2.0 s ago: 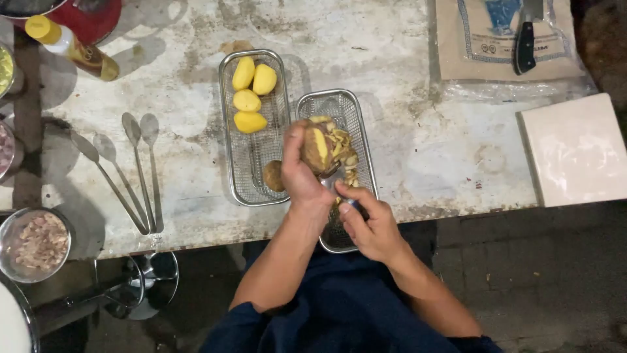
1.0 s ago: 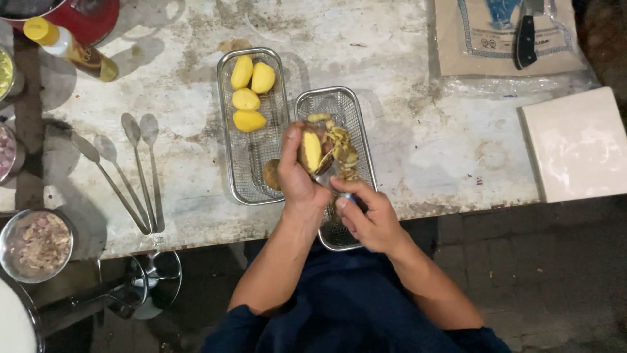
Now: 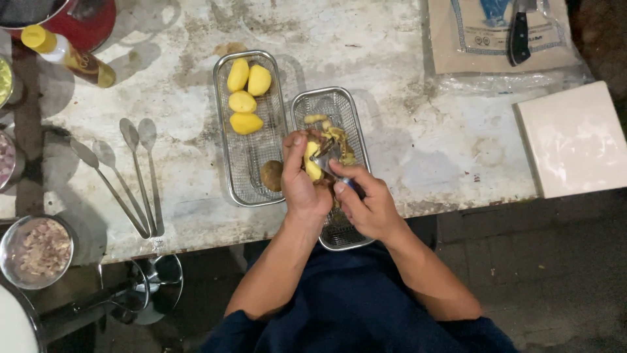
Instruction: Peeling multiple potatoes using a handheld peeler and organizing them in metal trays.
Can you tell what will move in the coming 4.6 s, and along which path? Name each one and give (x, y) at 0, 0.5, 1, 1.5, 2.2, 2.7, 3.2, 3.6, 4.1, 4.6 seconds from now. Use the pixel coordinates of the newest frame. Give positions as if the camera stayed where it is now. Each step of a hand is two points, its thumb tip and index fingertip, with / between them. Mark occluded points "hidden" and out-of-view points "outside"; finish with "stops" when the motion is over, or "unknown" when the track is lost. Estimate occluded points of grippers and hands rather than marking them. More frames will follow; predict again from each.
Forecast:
oval yellow-fleshed potato: (315, 160) (307, 152) (315, 167) (306, 154) (315, 162) (305, 154) (314, 167) (301, 153) (315, 167) (305, 154)
blue-handled peeler: (346, 181) (353, 194) (347, 180) (352, 194) (347, 187) (348, 198) (346, 179) (339, 202) (347, 179) (340, 202)
left hand: (298, 137)/(301, 138) (285, 130)/(298, 130) (302, 144)/(305, 148) (282, 134)/(295, 134) (301, 140)/(302, 145) (279, 133)/(289, 133) (302, 145)/(302, 142) (278, 134)/(284, 133) (304, 145)/(304, 141) (285, 132)/(287, 130)
right hand: (342, 184)/(331, 168) (351, 197)/(341, 183) (342, 184)/(329, 171) (348, 198)/(338, 184) (343, 192)/(333, 180) (346, 202)/(335, 189) (343, 184)/(332, 170) (335, 206)/(324, 194) (344, 183)/(333, 169) (335, 206)/(325, 194)

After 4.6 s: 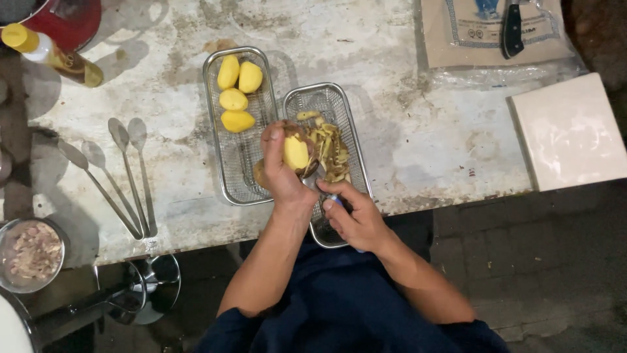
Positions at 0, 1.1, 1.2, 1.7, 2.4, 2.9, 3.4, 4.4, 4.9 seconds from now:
oval yellow-fleshed potato: (297, 151) (298, 155) (302, 159) (297, 159) (303, 165) (290, 153) (306, 168) (303, 168) (294, 154)
blue-handled peeler: (333, 199) (338, 195) (340, 188) (329, 189) (333, 175) (334, 201) (334, 175) (335, 176) (335, 201)
left hand: (275, 129)/(278, 127) (277, 135)/(286, 134) (283, 140)/(294, 138) (281, 139)/(286, 139) (287, 142)/(296, 136) (266, 137)/(278, 131) (287, 143)/(303, 135) (284, 142)/(297, 137) (268, 134)/(286, 132)
right hand: (329, 203)/(319, 191) (335, 198)/(324, 183) (336, 190)/(325, 175) (324, 194)/(313, 180) (328, 178)/(317, 163) (326, 201)/(314, 191) (330, 179)/(318, 165) (330, 180)/(318, 165) (331, 203)/(320, 191)

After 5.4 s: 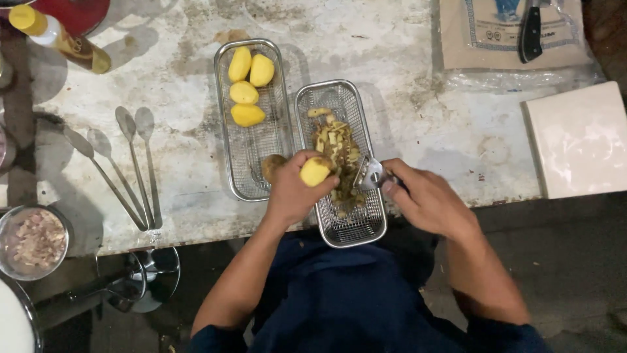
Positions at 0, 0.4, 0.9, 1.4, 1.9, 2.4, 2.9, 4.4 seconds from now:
oval yellow-fleshed potato: (315, 171) (321, 178) (316, 183) (318, 185) (314, 181) (323, 181) (320, 190) (310, 186)
blue-handled peeler: (386, 178) (366, 155) (360, 157) (361, 158) (362, 157) (372, 158) (374, 152) (373, 150)
left hand: (339, 182)/(323, 160) (336, 193)/(327, 177) (326, 197)/(320, 181) (324, 195)/(321, 179) (313, 184)/(311, 174) (317, 175)/(320, 168) (317, 177)/(321, 172) (312, 184)/(308, 176)
right hand: (387, 187)/(380, 174) (337, 166)/(366, 164) (337, 165)/(369, 166) (338, 164)/(365, 163) (337, 160)/(365, 159) (347, 159)/(373, 160) (352, 151)/(378, 153) (346, 153)/(372, 153)

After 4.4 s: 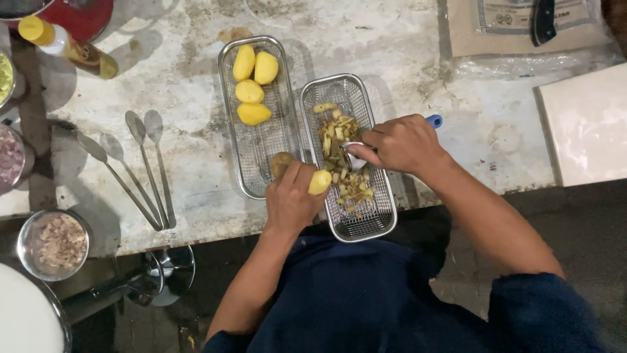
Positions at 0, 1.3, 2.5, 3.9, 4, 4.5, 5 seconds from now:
oval yellow-fleshed potato: (318, 182) (319, 181) (324, 166) (329, 183) (326, 180) (329, 185) (330, 190)
blue-handled peeler: (380, 145) (378, 153) (394, 152) (398, 125) (402, 128) (394, 128) (383, 137)
left hand: (320, 181)/(316, 173) (322, 168)/(318, 169) (352, 167)/(329, 145) (343, 196)/(335, 173) (336, 193)/(329, 175) (339, 203)/(330, 197) (340, 208)/(329, 209)
right hand: (353, 148)/(380, 147) (351, 153)/(375, 153) (374, 151)/(387, 153) (372, 136)/(402, 131) (375, 136)/(403, 133) (364, 139)/(394, 134) (355, 154)/(384, 148)

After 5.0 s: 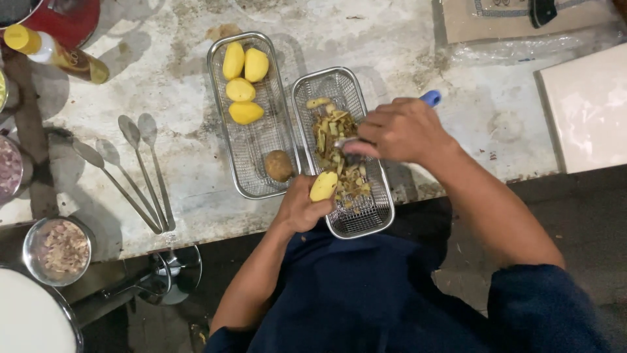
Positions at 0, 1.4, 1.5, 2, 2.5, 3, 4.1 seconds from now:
oval yellow-fleshed potato: (323, 186) (330, 198) (332, 198) (327, 182) (322, 180) stops
blue-handled peeler: (374, 131) (377, 157) (373, 164) (375, 157) (369, 157) (368, 160) (364, 165)
left hand: (334, 205)/(323, 206) (333, 229)/(330, 226) (336, 229)/(329, 228) (330, 190)/(322, 185) (317, 188)/(312, 178) (315, 179)/(313, 171) (303, 175)/(307, 172)
right hand: (346, 150)/(376, 142) (352, 175)/(379, 167) (347, 178)/(378, 170) (350, 171)/(383, 164) (340, 169)/(373, 160) (340, 169)/(369, 162) (334, 177)/(362, 169)

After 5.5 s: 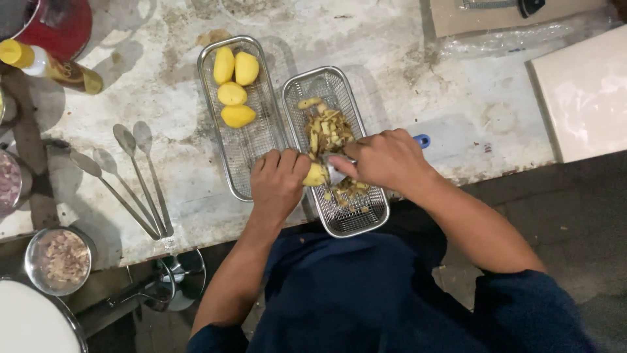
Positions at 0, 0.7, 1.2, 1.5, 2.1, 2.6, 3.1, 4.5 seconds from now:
oval yellow-fleshed potato: (313, 175) (313, 178) (326, 167) (325, 179) (319, 173) (320, 175) (315, 175) (253, 140)
blue-handled peeler: (362, 162) (378, 159) (368, 163) (370, 168) (365, 163) (365, 158) (381, 141) (364, 166)
left hand: (297, 158)/(299, 165) (297, 157)/(299, 161) (318, 174)/(317, 149) (332, 189)/(323, 170) (317, 180)/(313, 167) (320, 178)/(316, 165) (319, 177)/(314, 169) (279, 183)/(288, 153)
right hand: (333, 161)/(359, 163) (355, 155)/(376, 165) (335, 177)/(334, 151) (339, 180)/(338, 166) (338, 172)/(360, 164) (340, 167)/(362, 161) (356, 144)/(377, 142) unknown

